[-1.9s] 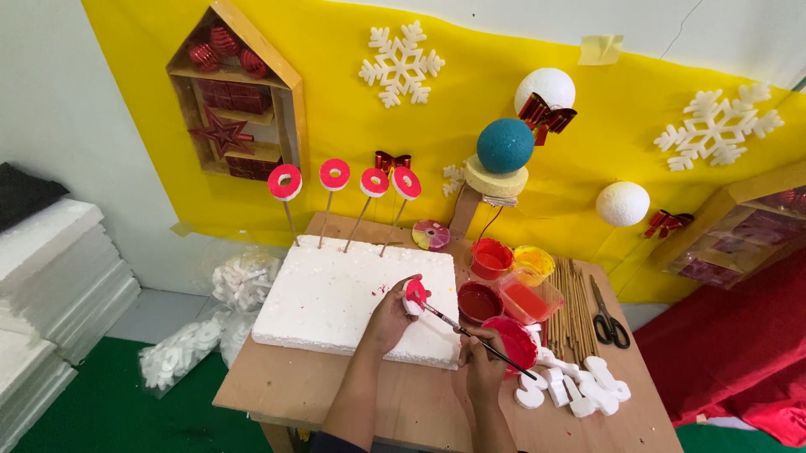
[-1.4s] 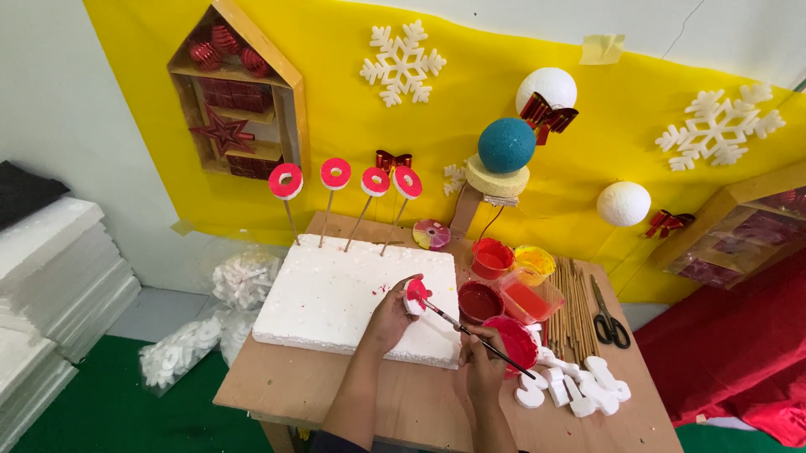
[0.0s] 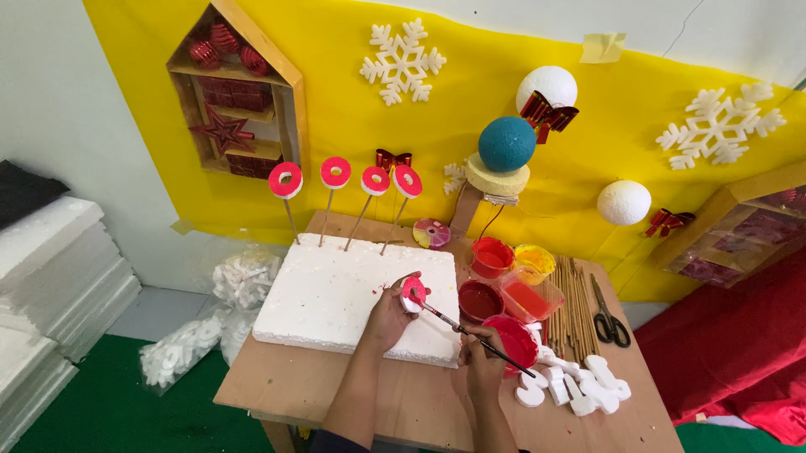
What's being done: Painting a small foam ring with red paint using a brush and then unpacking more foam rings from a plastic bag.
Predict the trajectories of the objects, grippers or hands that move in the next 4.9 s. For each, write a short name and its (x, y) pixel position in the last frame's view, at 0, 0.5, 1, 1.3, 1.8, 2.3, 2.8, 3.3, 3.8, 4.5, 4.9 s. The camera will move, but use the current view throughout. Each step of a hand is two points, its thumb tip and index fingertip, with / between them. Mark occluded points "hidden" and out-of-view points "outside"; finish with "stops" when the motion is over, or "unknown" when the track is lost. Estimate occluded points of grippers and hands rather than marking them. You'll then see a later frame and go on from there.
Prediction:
right hand: (470, 334)/(465, 331) (474, 335)/(468, 329) (475, 334)/(470, 330) (473, 337)/(467, 332) (477, 339)/(472, 334) (476, 335)/(470, 332) (476, 337)/(471, 335) (487, 343)/(481, 339) stops

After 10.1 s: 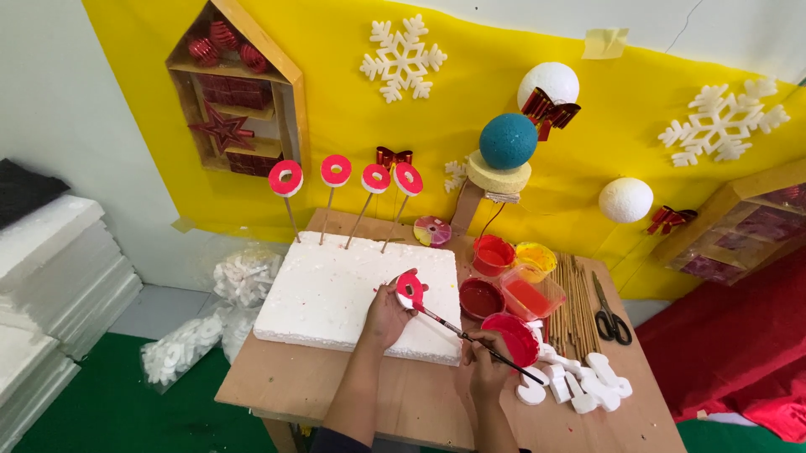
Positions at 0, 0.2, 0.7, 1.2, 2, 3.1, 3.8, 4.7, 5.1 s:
right hand: (475, 342)/(470, 336) (479, 344)/(474, 339) (478, 343)/(471, 338) (475, 341)/(468, 337) (485, 328)/(484, 332) stops

